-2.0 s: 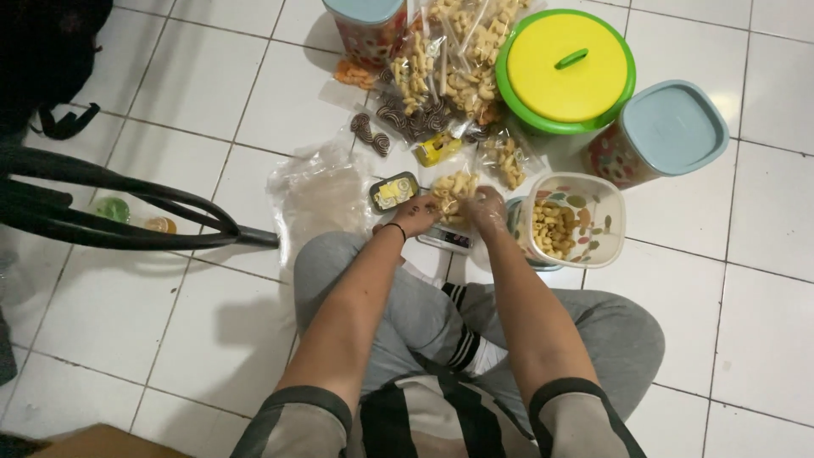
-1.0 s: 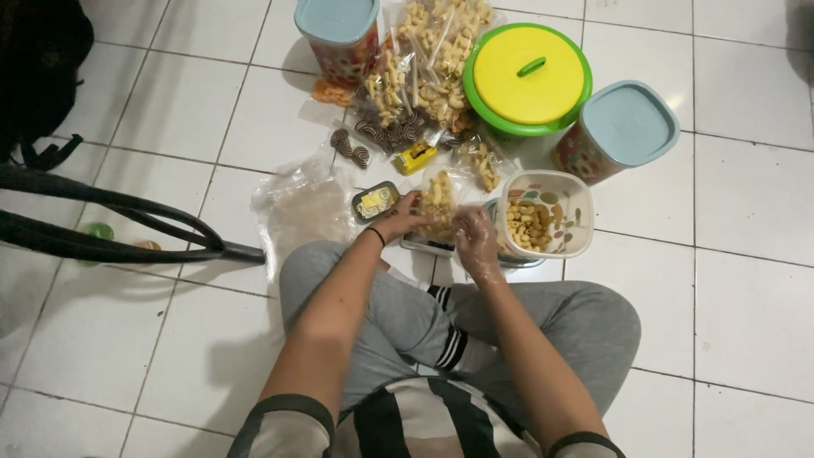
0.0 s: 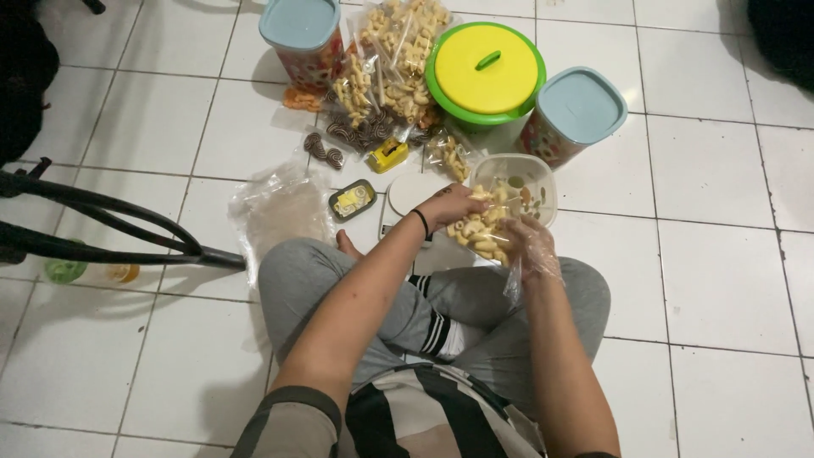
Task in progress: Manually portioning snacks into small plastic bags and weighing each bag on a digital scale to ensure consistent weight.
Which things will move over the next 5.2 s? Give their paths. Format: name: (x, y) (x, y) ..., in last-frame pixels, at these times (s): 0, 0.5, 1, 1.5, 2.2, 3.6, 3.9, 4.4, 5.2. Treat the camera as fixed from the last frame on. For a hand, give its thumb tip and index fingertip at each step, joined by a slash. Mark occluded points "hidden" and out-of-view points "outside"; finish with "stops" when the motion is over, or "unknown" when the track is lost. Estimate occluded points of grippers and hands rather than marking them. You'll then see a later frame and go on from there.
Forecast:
small clear plastic bag of yellow snacks: (485, 226) (480, 230) (485, 230) (481, 221) (415, 212) (413, 198) stops
left hand: (493, 208)/(475, 198) (485, 207)/(483, 212) (485, 208)/(487, 211) (479, 203)/(479, 198) (407, 191)/(408, 185) (393, 207)/(388, 206) (388, 210)/(383, 210) (383, 212)/(381, 211) (393, 222)/(387, 212)
right hand: (504, 218)/(521, 214) (509, 219)/(525, 221) (508, 224)/(526, 215) (517, 213)/(530, 212) (446, 198)/(451, 197) (438, 204)/(446, 189) (448, 217)/(450, 204) (449, 218)/(456, 208) (442, 230)/(445, 216)

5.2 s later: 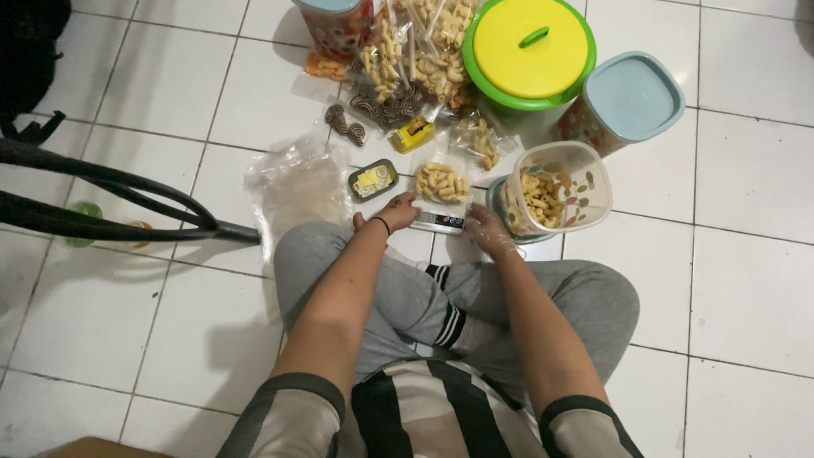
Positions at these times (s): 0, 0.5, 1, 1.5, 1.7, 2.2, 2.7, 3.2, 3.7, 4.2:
small clear plastic bag of yellow snacks: (441, 182) (441, 182) (429, 180) (428, 180) (436, 178) (515, 203) (537, 210) stops
left hand: (418, 207)/(412, 196) (417, 205)/(411, 198) (419, 204)/(414, 197) (420, 199)/(407, 192) (427, 183)/(402, 165) (514, 198)/(508, 182) (537, 201)/(525, 195) (539, 186)/(529, 197) (540, 208)/(532, 205) (545, 206)/(542, 200)
right hand: (469, 219)/(473, 204) (469, 195)/(484, 171) (458, 177)/(461, 168) (455, 174)/(454, 166) (465, 171)/(462, 170) (547, 188)/(578, 176) (557, 215)/(597, 196) (559, 212)/(595, 199) (558, 218)/(595, 199) (577, 208)/(607, 203)

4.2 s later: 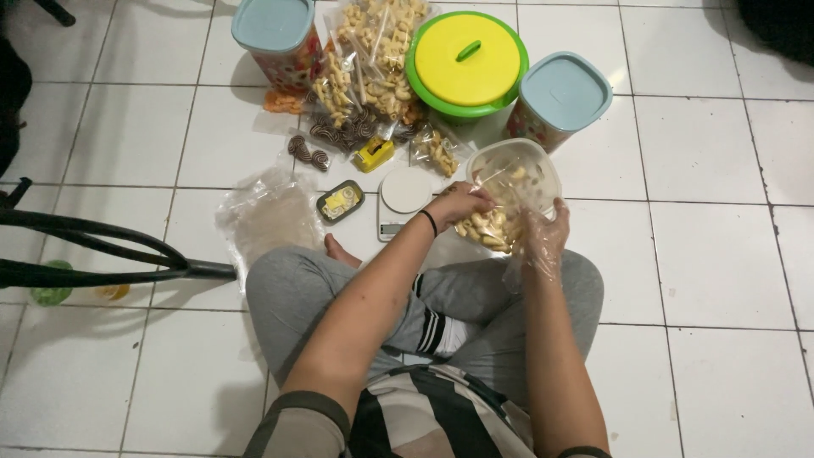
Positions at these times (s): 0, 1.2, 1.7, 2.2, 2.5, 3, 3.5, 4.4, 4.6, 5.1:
small clear plastic bag of yellow snacks: (493, 219) (403, 199) (400, 195) (400, 195) (400, 195) (396, 206) (436, 213) (500, 210) (499, 208) (461, 213)
left hand: (496, 210)/(494, 205) (376, 211)/(377, 210) (372, 212)/(368, 210) (368, 216)/(368, 227) (370, 219)/(370, 229) (370, 217)/(371, 223) (429, 217)/(432, 200) (498, 203)/(493, 200) (497, 196)/(495, 193) (456, 184)/(458, 185)
right hand: (526, 209)/(555, 201) (423, 189)/(423, 184) (432, 203)/(440, 196) (437, 219)/(440, 215) (429, 209)/(440, 200) (416, 193)/(420, 191) (459, 201)/(455, 200) (517, 219)/(522, 211) (513, 216)/(518, 210) (486, 201)/(481, 197)

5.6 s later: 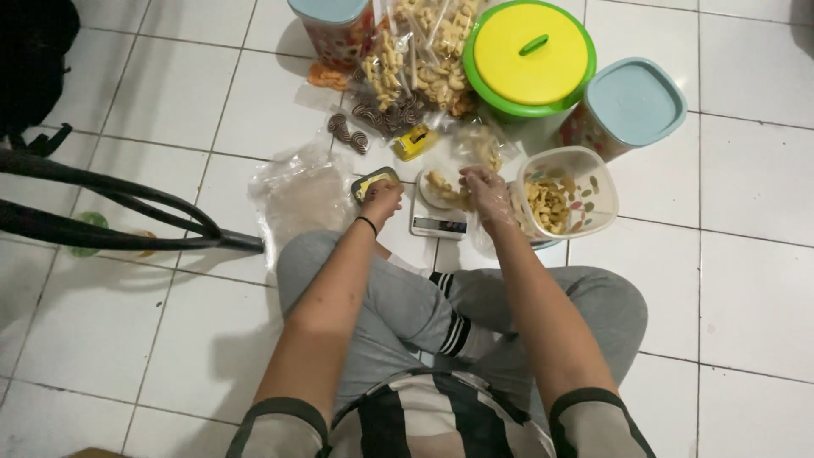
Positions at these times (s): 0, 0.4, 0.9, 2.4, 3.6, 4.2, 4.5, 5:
small clear plastic bag of yellow snacks: (449, 187) (440, 191) (440, 191) (511, 214) (550, 228) (549, 238) (553, 237) (487, 215)
left hand: (402, 188)/(401, 190) (407, 198)/(406, 197) (409, 203)/(407, 203) (501, 207)/(501, 200) (560, 230)/(551, 224) (558, 240)/(558, 226) (555, 231)/(552, 220) (477, 193)/(479, 193)
right hand: (468, 175)/(461, 170) (478, 181)/(492, 173) (484, 219)/(484, 210) (532, 216)/(554, 192) (567, 232)/(576, 231) (582, 230)/(575, 236) (600, 220)/(595, 217) (517, 211)/(523, 206)

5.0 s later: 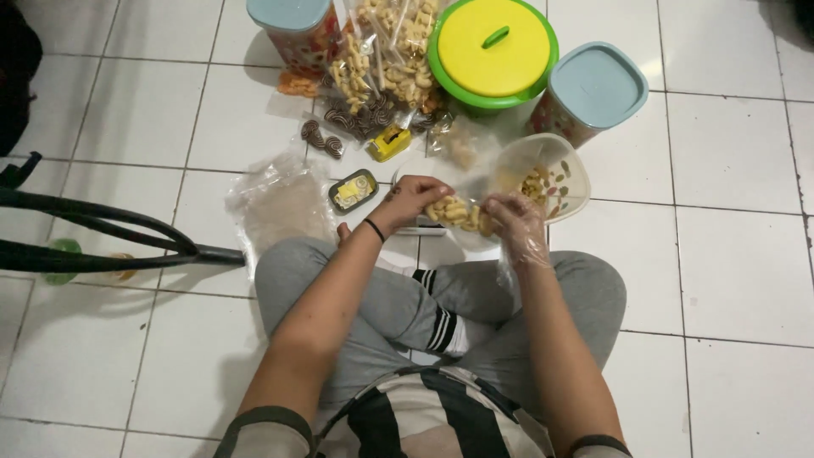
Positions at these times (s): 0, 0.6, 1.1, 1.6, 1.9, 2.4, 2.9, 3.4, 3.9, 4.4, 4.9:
small clear plastic bag of yellow snacks: (460, 210) (411, 185) (411, 185) (409, 187) (412, 189) (414, 189) (414, 189) (414, 189) (411, 199) (414, 219) (412, 233)
left hand: (449, 188)/(451, 189) (391, 197)/(392, 194) (391, 208)/(388, 203) (389, 206)/(383, 198) (395, 210)/(391, 198) (381, 201)/(379, 197) (385, 204)/(385, 202) (392, 208)/(391, 203) (395, 203)/(387, 197) (403, 200)/(411, 204) (401, 211)/(408, 220)
right hand: (488, 204)/(494, 198) (445, 176)/(458, 165) (446, 228)/(448, 212) (440, 210)/(444, 187) (442, 208)/(440, 192) (455, 217)/(456, 204) (449, 215)/(450, 199) (447, 209)/(445, 197) (440, 186)/(438, 182) (444, 195)/(452, 175) (434, 228)/(433, 229)

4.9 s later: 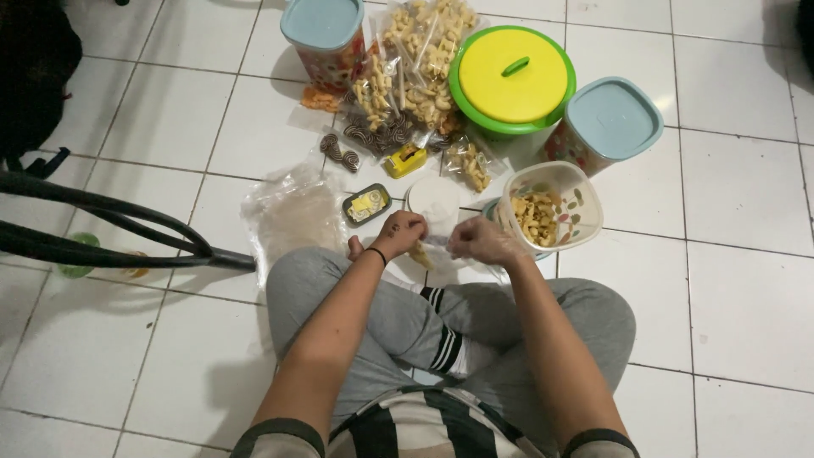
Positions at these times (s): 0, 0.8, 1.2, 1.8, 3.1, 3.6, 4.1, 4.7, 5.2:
small clear plastic bag of yellow snacks: (429, 251) (436, 247) (434, 247) (422, 239) (443, 237) (437, 247) (437, 247) (427, 228) (441, 216)
small yellow label: hidden hidden hidden hidden hidden hidden hidden (438, 203) (453, 187)
left hand: (418, 228)/(425, 237) (433, 218)/(423, 228) (426, 223)/(425, 232) (423, 201)/(425, 213) (377, 208)/(378, 206) (368, 219)/(367, 213) (369, 207)/(369, 203) (430, 206)/(433, 198) (393, 191)/(418, 206)
right hand: (452, 247)/(450, 247) (436, 235)/(447, 244) (444, 230)/(448, 217) (447, 209)/(441, 196) (460, 227)/(459, 226) (452, 233)/(451, 229) (453, 232)/(453, 227) (440, 219)/(438, 215) (458, 191)/(460, 191)

